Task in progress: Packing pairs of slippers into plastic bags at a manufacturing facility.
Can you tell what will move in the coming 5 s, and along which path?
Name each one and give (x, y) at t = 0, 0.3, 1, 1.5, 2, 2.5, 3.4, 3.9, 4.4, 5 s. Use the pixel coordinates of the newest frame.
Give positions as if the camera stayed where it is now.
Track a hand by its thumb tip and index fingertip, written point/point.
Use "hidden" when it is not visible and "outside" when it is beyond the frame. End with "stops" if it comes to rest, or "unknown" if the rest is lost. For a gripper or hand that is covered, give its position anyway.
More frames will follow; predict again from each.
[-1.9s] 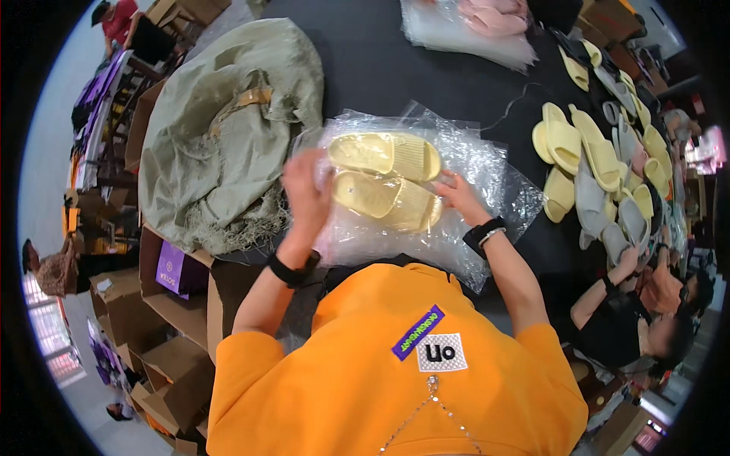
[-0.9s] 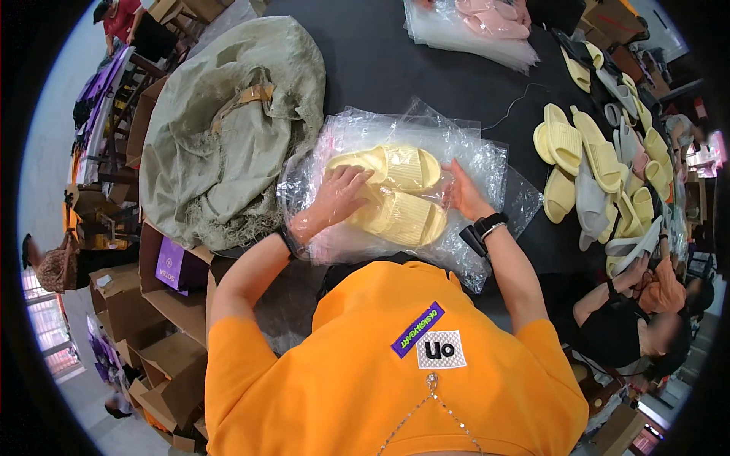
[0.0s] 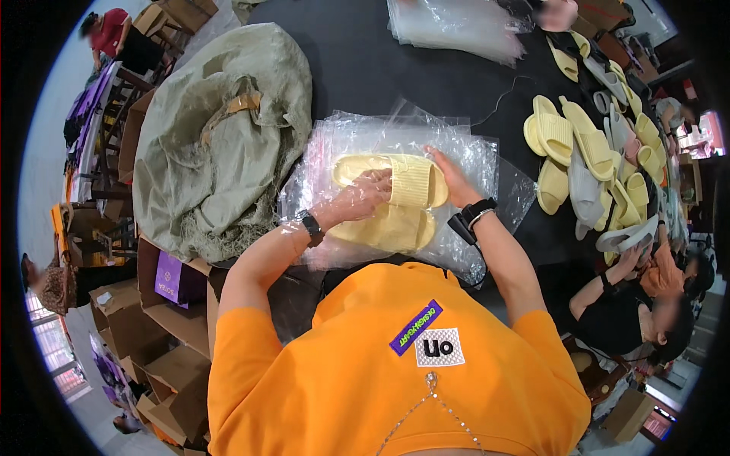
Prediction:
pair of pale yellow slippers: (388, 203) (392, 210) (344, 210) (343, 208) (335, 213) (295, 214) (406, 171) (384, 204) (327, 194) (381, 183)
clear plastic bag: (376, 203) (377, 199) (404, 197) (415, 196) (413, 200) (383, 203) (424, 181) (410, 182) (408, 190) (417, 187)
left hand: (380, 208)/(398, 195) (395, 217)/(404, 198) (349, 218)/(346, 198) (346, 213)/(343, 194) (335, 219)/(326, 197) (292, 217)/(286, 202) (400, 169)/(407, 154) (374, 208)/(386, 196) (325, 199)/(323, 178) (364, 196)/(380, 173)
right hand: (437, 152)/(425, 150) (435, 155)/(429, 159) (442, 209)/(439, 190) (451, 221)/(448, 218) (458, 230)/(456, 223) (461, 231)/(458, 225) (437, 228)/(434, 222) (436, 225)/(435, 224) (439, 228)/(437, 224) (453, 238)/(449, 231)

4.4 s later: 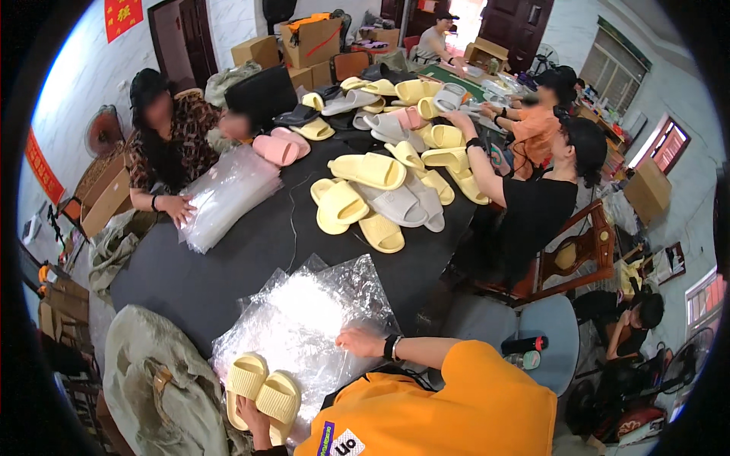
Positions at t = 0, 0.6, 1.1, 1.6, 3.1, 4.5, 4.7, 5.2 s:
pair of pale yellow slippers: (262, 396) (274, 365) (271, 392) (291, 345) (290, 380) (231, 363) (230, 363) (270, 392)
left hand: (264, 400)/(250, 388) (274, 381)/(266, 361) (273, 399)/(265, 385) (289, 353)/(281, 341) (293, 384)/(277, 372) (235, 361)/(229, 354) (231, 365)/(223, 357) (272, 396)/(265, 388)
right hand: (344, 346)/(341, 345) (359, 341)/(353, 340) (362, 335)/(358, 335) (371, 337)/(367, 337) (335, 317)/(331, 303) (349, 327)/(337, 310) (345, 337)/(328, 317) (360, 369)/(332, 341)

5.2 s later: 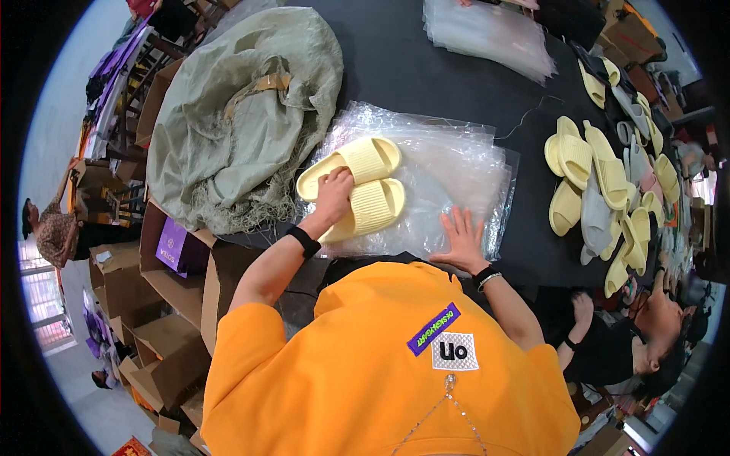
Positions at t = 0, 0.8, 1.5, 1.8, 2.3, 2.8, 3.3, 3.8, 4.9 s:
pair of pale yellow slippers: (354, 187) (419, 195) (536, 181) (541, 172) (524, 190) (526, 189) (552, 180) (530, 189) (551, 178)
left hand: (350, 192)/(354, 180) (416, 202)/(427, 189) (398, 231)/(404, 206) (398, 232)/(404, 206) (398, 232)/(403, 206) (399, 232)/(403, 207) (401, 232)/(406, 207) (403, 233)/(407, 209) (434, 162)/(435, 126)
right hand: (432, 259)/(445, 217) (452, 216)/(456, 199) (557, 210)/(564, 204) (562, 203)/(566, 195) (544, 221)/(549, 214) (546, 218)/(549, 212) (567, 207)/(573, 202) (541, 213)/(549, 210) (487, 206)/(508, 198)

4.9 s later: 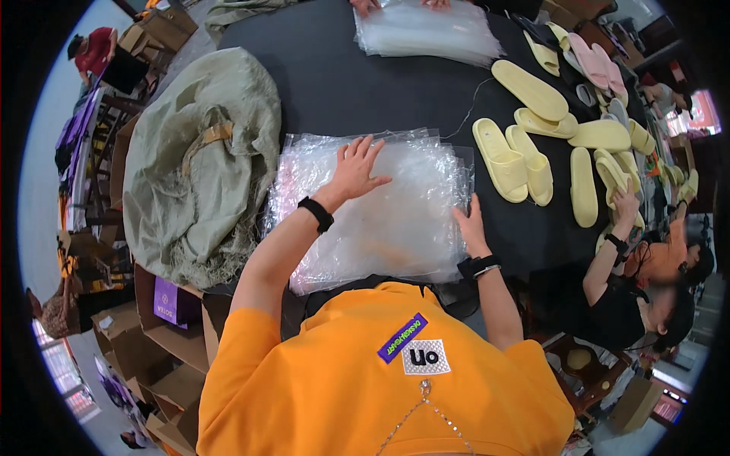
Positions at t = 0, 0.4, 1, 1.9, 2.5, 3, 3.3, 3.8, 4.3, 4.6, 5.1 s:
pair of pale yellow slippers: (513, 162) (513, 162) (513, 162) (513, 162) (513, 162) (513, 162) (513, 162) (513, 162) (520, 162) (511, 151) (406, 216)
left hand: (387, 178)/(381, 142) (397, 185)/(396, 153) (404, 210)/(408, 178) (362, 254)/(356, 233) (268, 284)/(268, 273) (256, 221)/(258, 211) (336, 247)/(345, 226) (330, 253)/(337, 229) (346, 252)/(345, 228) (350, 251)/(346, 229) (349, 243)/(348, 223)
right hand: (453, 209)/(474, 194) (442, 215)/(469, 201) (404, 269)/(408, 226) (406, 242)/(409, 220) (359, 250)/(372, 219) (346, 253)/(358, 222) (354, 247)/(365, 226) (510, 182)/(511, 160) (515, 183)/(528, 161) (513, 197)/(525, 176) (404, 248)/(410, 215)

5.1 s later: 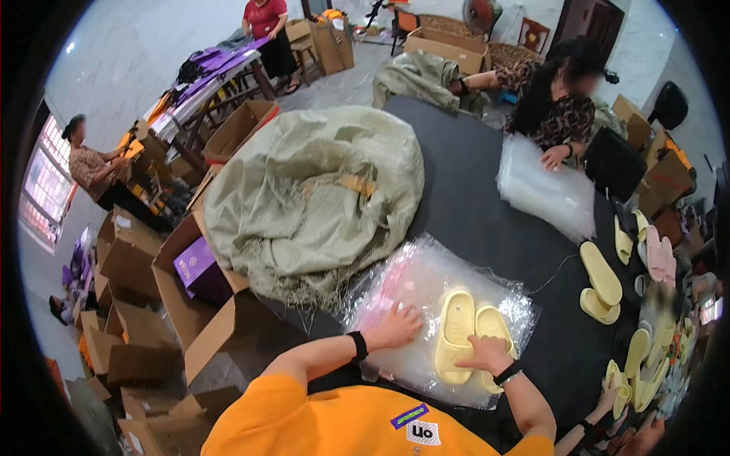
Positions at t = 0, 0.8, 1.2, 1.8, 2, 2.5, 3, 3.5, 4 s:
pair of pale yellow slippers: (473, 340) (459, 331) (459, 331) (459, 331) (459, 331) (459, 331) (459, 331) (459, 331) hidden
large gray-green woven sack: (316, 202) (316, 212) (297, 204) (299, 215) (283, 216) (279, 210) (282, 209) (293, 211) (295, 216)
left hand: (412, 338)/(421, 322) (263, 243)/(255, 224) (230, 221)/(235, 214) (277, 235)/(280, 227) (246, 234)/(232, 219) (230, 227)/(215, 199) (191, 184)/(203, 181) (212, 212)/(201, 200) (242, 219)/(235, 196)
right hand: (457, 363)/(474, 340) (321, 295)/(332, 282) (300, 250)/(304, 238) (272, 200)/(278, 201) (263, 197)/(268, 200) (219, 206)/(224, 203) (276, 144)/(263, 119) (272, 192)/(269, 186) (266, 286)/(264, 278)

